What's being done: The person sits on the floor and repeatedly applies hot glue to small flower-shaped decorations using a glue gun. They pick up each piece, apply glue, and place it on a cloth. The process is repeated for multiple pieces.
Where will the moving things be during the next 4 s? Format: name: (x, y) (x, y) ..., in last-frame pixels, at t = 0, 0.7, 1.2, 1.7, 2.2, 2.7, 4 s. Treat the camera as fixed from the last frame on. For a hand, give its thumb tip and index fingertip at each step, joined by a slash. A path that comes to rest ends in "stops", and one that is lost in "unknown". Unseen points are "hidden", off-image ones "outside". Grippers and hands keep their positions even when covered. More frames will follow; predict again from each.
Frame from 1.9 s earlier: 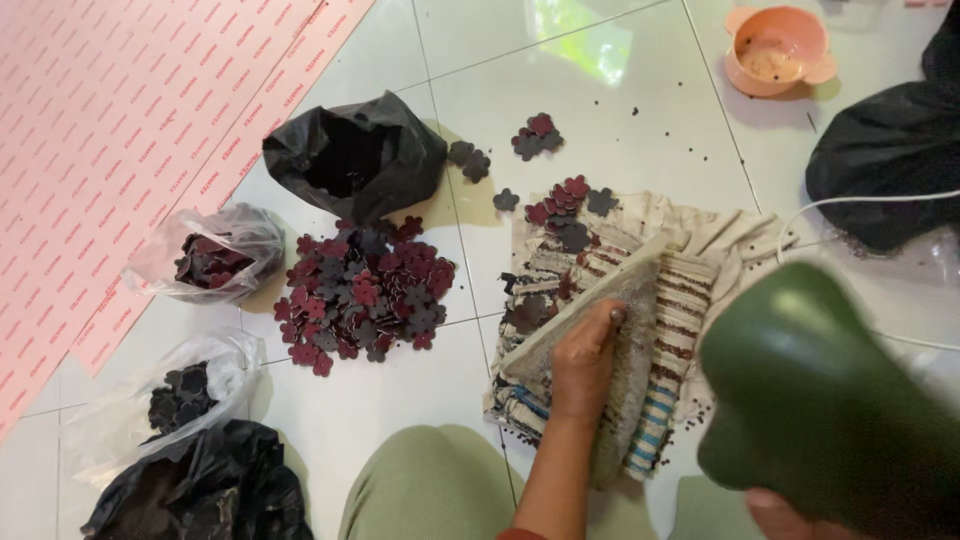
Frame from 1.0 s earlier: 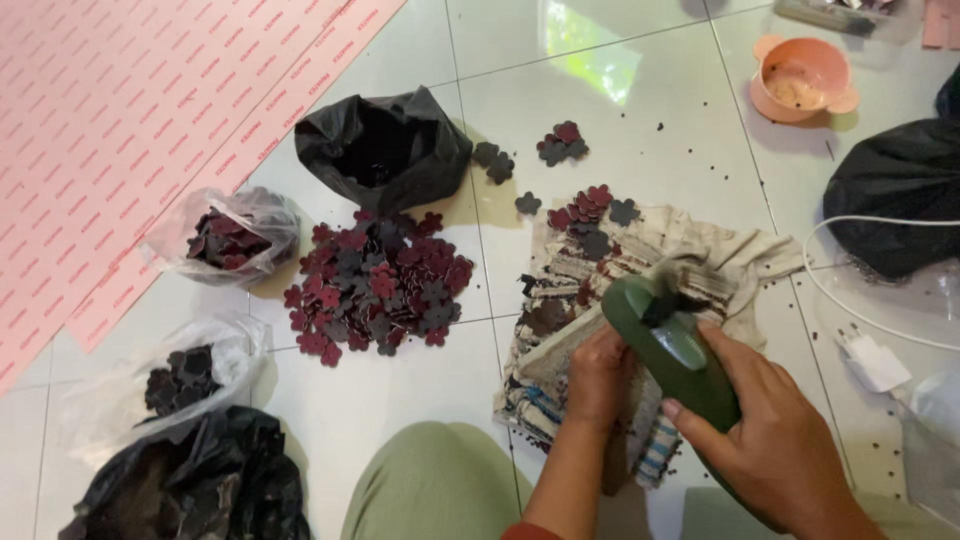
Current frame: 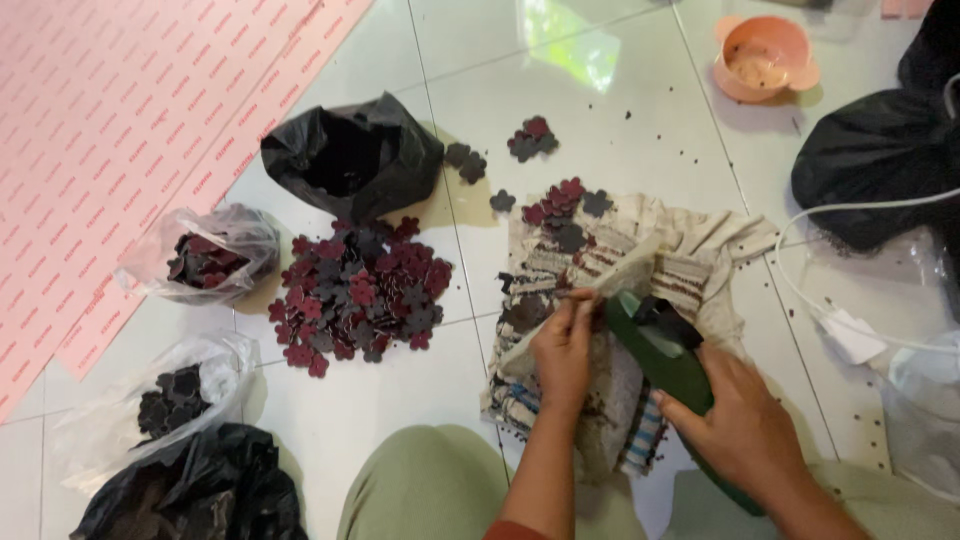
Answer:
green plastic shoe last: (675, 382) (643, 363) (600, 384) (606, 391) (579, 413) (549, 434) (556, 411)
thin metal hole punch: (573, 294) (506, 343) (463, 375) (315, 348) (413, 311) (409, 466) (413, 403)
maroon flower cutout: (597, 318) (512, 351) (463, 383) hidden hidden hidden hidden
maroon flower cutout: hidden hidden hidden hidden hidden (410, 433) (436, 410)
left hand: (580, 299)/(583, 288) (511, 353)/(500, 340) (462, 385)/(455, 365) (336, 345)/(326, 332) (430, 316)/(414, 320) (399, 466)/(385, 451) (425, 408)/(426, 396)
right hand: (668, 400)/(706, 348) (629, 353)/(654, 336) (580, 372)/(617, 351) (586, 381)/(627, 358) (559, 408)/(601, 378) (521, 430)/(575, 396) (532, 408)/(583, 375)

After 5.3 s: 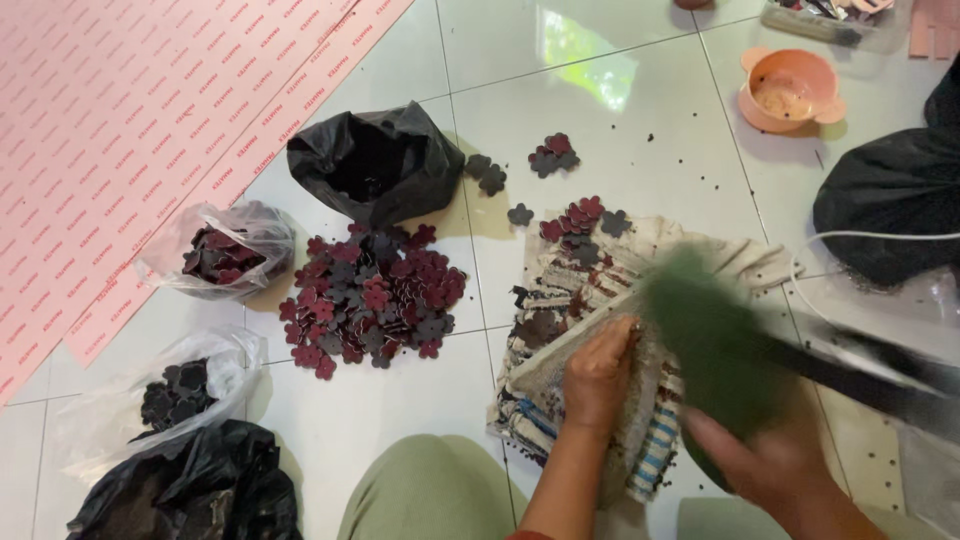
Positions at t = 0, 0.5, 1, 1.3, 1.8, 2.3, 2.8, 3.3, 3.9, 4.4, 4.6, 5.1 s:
green plastic shoe last: (720, 360) (855, 372) (733, 401) (744, 406) (762, 364) (747, 364) (738, 368) (725, 378) (714, 380) (708, 381) stops
thin metal hole punch: (634, 328) (654, 323) (656, 324) (593, 309) (654, 350) (474, 315) (597, 267) (594, 349) (572, 340) (569, 344) (569, 344) (585, 356)
maroon flower cutout: (568, 362) (568, 362) (568, 362) (568, 362) (665, 338) (480, 288) hidden hidden hidden hidden hidden hidden
maroon flower cutout: hidden hidden hidden hidden hidden hidden hidden (619, 357) (599, 360) stops
left hand: (630, 345)/(631, 325) (647, 332)/(646, 315) (658, 330)/(656, 314) (599, 315)/(601, 303) (648, 358)/(640, 326) (505, 310)/(489, 303) (586, 266)/(592, 255) (606, 361)/(590, 349) (580, 353)/(571, 329) (574, 351)/(568, 337) (574, 351)/(570, 339) (594, 363)/(594, 349)
right hand: (682, 419)/(707, 357) (716, 417)/(756, 342) (713, 421)/(755, 349) (728, 409)/(763, 371) (752, 357)/(777, 336) (736, 357)/(765, 333) (725, 359)/(755, 337) (711, 373)/(742, 349) (697, 376)/(730, 351) (691, 377)/(728, 349) (689, 377)/(725, 349) (685, 377)/(719, 348)

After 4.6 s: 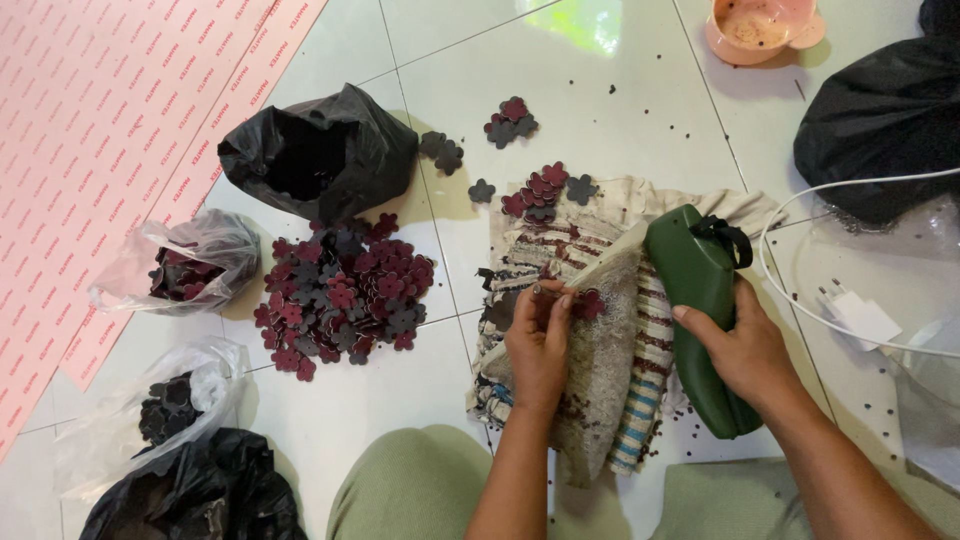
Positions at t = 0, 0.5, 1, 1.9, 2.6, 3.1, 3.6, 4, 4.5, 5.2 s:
green plastic shoe last: (701, 315) (696, 313) (800, 318) (774, 313) (883, 258) (714, 327) (752, 307) (754, 294) (736, 295) (735, 294)
thin metal hole punch: (559, 293) (574, 301) (587, 296) (608, 278) (630, 270) (635, 265) (618, 263) (564, 275) (519, 195) (553, 252)
maroon flower cutout: (588, 305) (588, 305) (588, 305) (588, 305) (588, 305) (588, 305) (588, 305) (581, 266) hidden hidden
left hand: (565, 299)/(560, 288) (584, 308)/(582, 294) (578, 306)/(585, 289) (598, 295)/(601, 272) (621, 284)/(624, 262) (631, 276)/(626, 260) (623, 276)/(612, 259) (561, 280)/(553, 264) (528, 187)/(526, 195) (565, 230)/(560, 240)
right hand: (682, 312)/(719, 282) (677, 313)/(712, 281) (705, 414)/(745, 318) (731, 378)/(774, 303) (726, 361)/(747, 298) (697, 353)/(738, 277) (744, 305)/(758, 280) (745, 282)/(766, 267) (725, 284)/(751, 262) (723, 286)/(753, 257)

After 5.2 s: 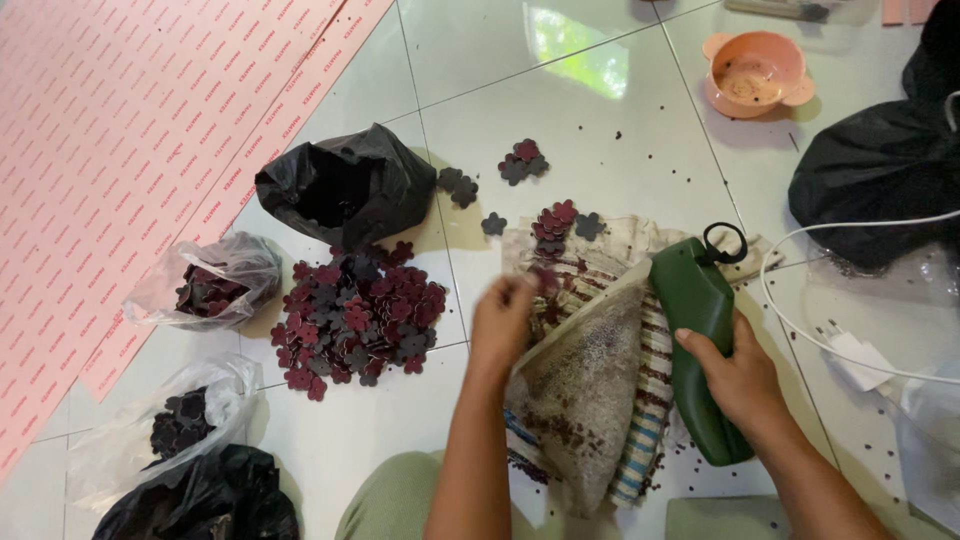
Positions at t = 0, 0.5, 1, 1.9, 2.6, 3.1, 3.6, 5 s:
green plastic shoe last: (699, 342) (697, 346) (695, 346) (698, 340) (700, 340) (804, 321) (624, 380) (624, 374)
thin metal hole punch: (523, 293) (547, 340) (539, 335) (564, 334) (581, 322) (589, 321) hidden hidden
maroon flower cutout: (543, 280) (585, 336) (585, 336) (585, 336) (585, 336) hidden hidden hidden
left hand: (534, 274)/(531, 283) (559, 336)/(541, 350) (530, 336)/(534, 329) (575, 335)/(573, 324) (585, 331)/(586, 305) (578, 338)/(586, 308) (582, 347)/(581, 321) (585, 338)/(589, 322)
right hand: (685, 334)/(718, 306) (680, 339)/(718, 308) (679, 339)/(715, 308) (681, 335)/(722, 303) (683, 334)/(728, 300) (744, 389)/(775, 343) (611, 398)/(650, 327) (620, 405)/(653, 322)

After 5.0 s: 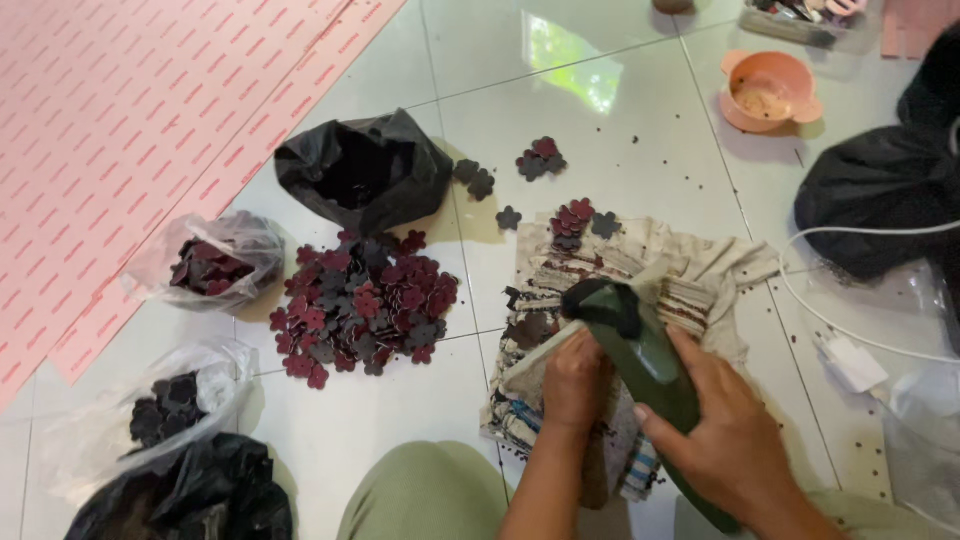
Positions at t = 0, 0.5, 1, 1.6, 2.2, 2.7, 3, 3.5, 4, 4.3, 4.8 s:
green plastic shoe last: (654, 382) (679, 400) (734, 360) (720, 353) (725, 351) (727, 353) (728, 350) (727, 349) (731, 349) stops
thin metal hole punch: hidden (590, 312) (617, 333) (532, 262) (566, 266) (594, 337) (574, 307) (597, 316) (596, 311) (600, 313) (637, 312)
left hand: (606, 346)/(612, 331) (589, 320)/(590, 304) (616, 341)/(612, 319) (543, 259)/(528, 261) (557, 271)/(550, 273) (612, 340)/(584, 337) (581, 317)/(584, 309) (605, 316)/(607, 311) (602, 325)/(599, 314) (618, 314)/(610, 309) (639, 330)/(635, 303)
right hand: (650, 412)/(683, 334) (670, 436)/(705, 361) (732, 348)/(743, 335) (713, 333)/(728, 327) (720, 333)/(735, 320) (719, 337)/(736, 324) (719, 335)/(735, 321) (721, 335)/(739, 323) (724, 332)/(739, 319) (725, 332)/(740, 319) (728, 329)/(749, 310)

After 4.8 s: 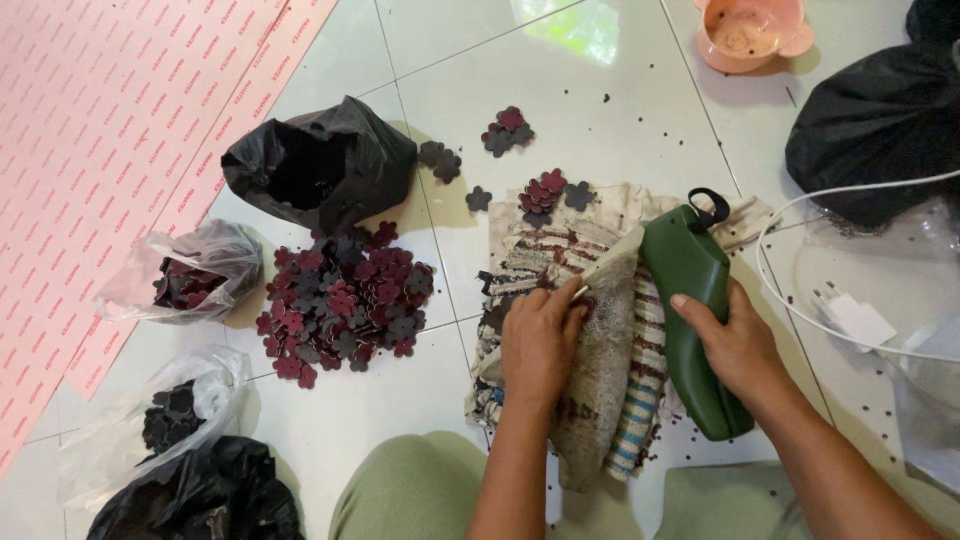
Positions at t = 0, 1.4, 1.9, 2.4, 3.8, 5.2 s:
green plastic shoe last: (694, 315) (700, 309) (702, 309) (704, 309) (629, 344) (714, 319)
thin metal hole punch: (579, 293) (548, 293) (562, 292) (588, 298) hidden (580, 295)
left hand: (582, 311)/(576, 284) (558, 298)/(555, 288) (569, 296)/(570, 288) (594, 306)/(592, 291) (582, 311)/(588, 294) (579, 306)/(573, 282)
right hand: (682, 301)/(711, 277) (685, 297)/(713, 274) (688, 297)/(719, 272) (686, 304)/(727, 263) (632, 373)/(663, 293) (713, 310)/(718, 297)

